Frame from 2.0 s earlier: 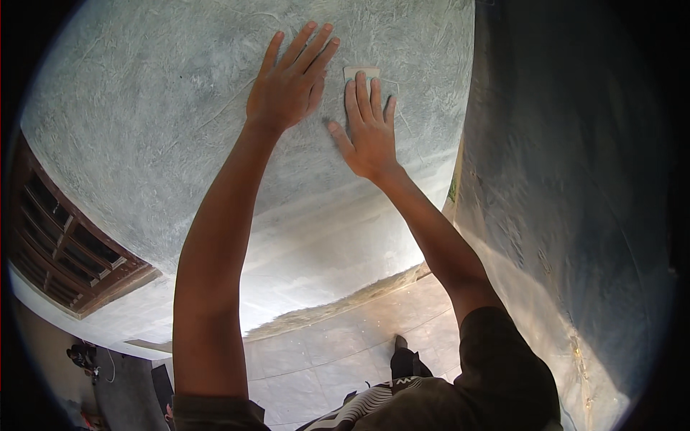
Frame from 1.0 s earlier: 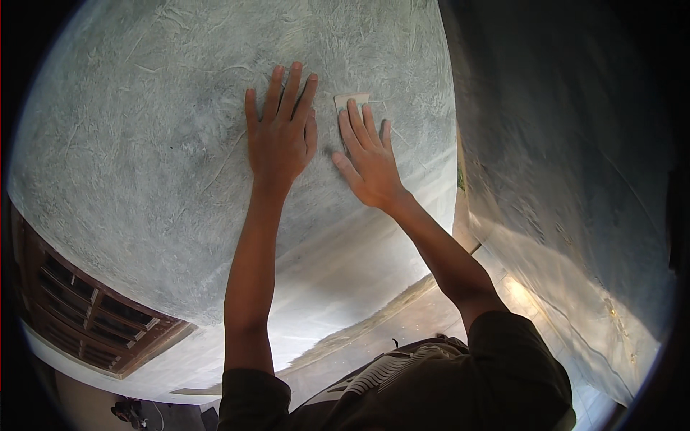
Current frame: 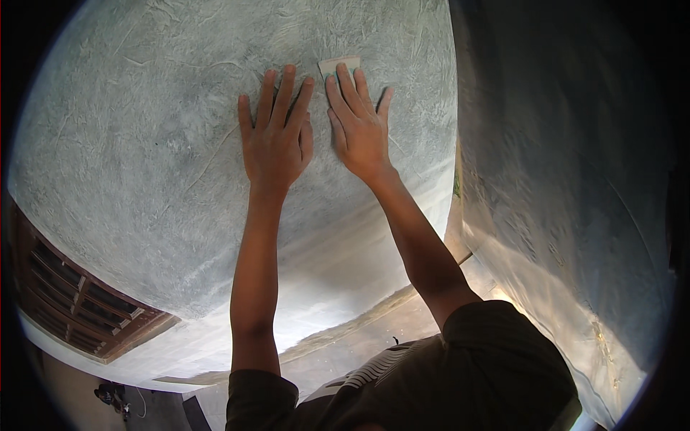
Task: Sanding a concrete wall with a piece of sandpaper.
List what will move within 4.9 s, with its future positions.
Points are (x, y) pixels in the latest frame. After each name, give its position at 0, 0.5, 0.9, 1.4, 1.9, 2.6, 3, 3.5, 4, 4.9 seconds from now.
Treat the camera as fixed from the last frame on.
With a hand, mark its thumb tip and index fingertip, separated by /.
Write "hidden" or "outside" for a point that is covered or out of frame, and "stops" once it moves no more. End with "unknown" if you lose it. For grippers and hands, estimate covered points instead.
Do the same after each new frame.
small beige sandpaper piece: (342, 75) (351, 114) (340, 98) (338, 68) (339, 115) (343, 113) (349, 110) (339, 54) (340, 57) (341, 61)
right hand: (332, 119)/(328, 85) (334, 139)/(336, 105) (320, 137)/(329, 99) (303, 138)/(332, 82) (302, 162)/(333, 108) (308, 161)/(335, 110) (310, 157)/(340, 106) (297, 124)/(332, 68) unknown

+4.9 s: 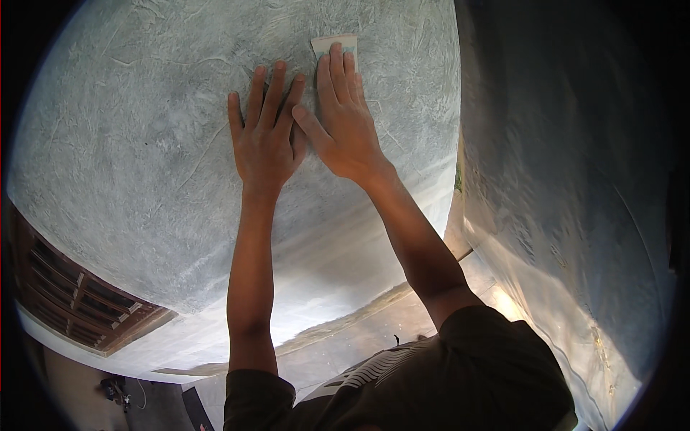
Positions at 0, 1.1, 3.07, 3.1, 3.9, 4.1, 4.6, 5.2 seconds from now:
small beige sandpaper piece: (335, 55) (335, 56) (337, 109) (336, 93) (333, 73) (340, 120) (345, 67) (339, 118)
right hand: (288, 117)/(327, 60) (296, 130)/(328, 73) (304, 154)/(327, 106) (304, 143)/(329, 93) (332, 130)/(326, 92) (334, 152)/(330, 117) (318, 127)/(335, 82) (310, 168)/(332, 119)

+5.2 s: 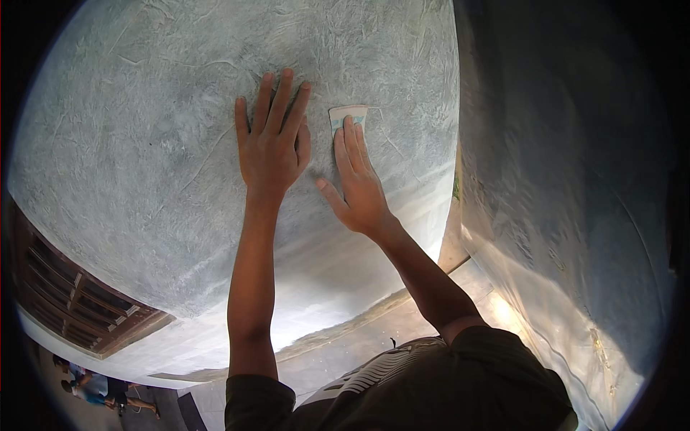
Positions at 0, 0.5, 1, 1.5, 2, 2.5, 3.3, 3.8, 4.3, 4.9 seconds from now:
small beige sandpaper piece: (348, 122) (348, 88) (349, 93) (349, 99) (361, 68) (358, 83) (351, 110) (354, 117) (356, 123) (366, 74)
left hand: (299, 118)/(309, 85) (296, 117)/(307, 80) (282, 100)/(313, 67) (297, 112)/(321, 66) (302, 116)/(329, 68) unknown
right hand: (318, 170)/(341, 122) (313, 153)/(341, 97) unknown

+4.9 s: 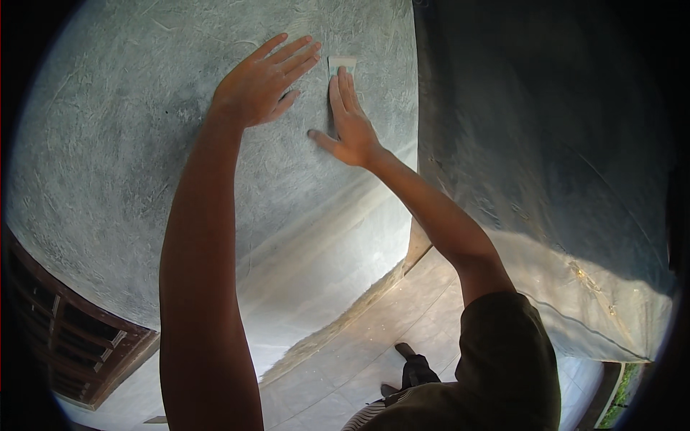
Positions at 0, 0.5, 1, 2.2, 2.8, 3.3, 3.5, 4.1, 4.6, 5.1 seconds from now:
small beige sandpaper piece: (342, 71) (338, 99) (342, 50) (338, 119) (335, 71) (337, 103) (337, 66) (337, 77) (338, 86) (340, 88)
right hand: (311, 152)/(332, 97) (316, 156)/(332, 99) (311, 124)/(338, 66) (320, 171)/(333, 116) (324, 146)/(334, 89) (329, 155)/(334, 101) (329, 140)/(335, 83) unknown

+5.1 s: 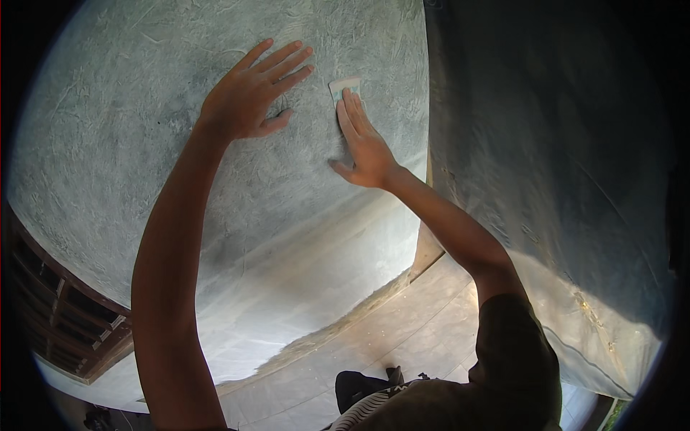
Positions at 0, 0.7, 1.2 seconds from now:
small beige sandpaper piece: (345, 94) (341, 95) (337, 64)

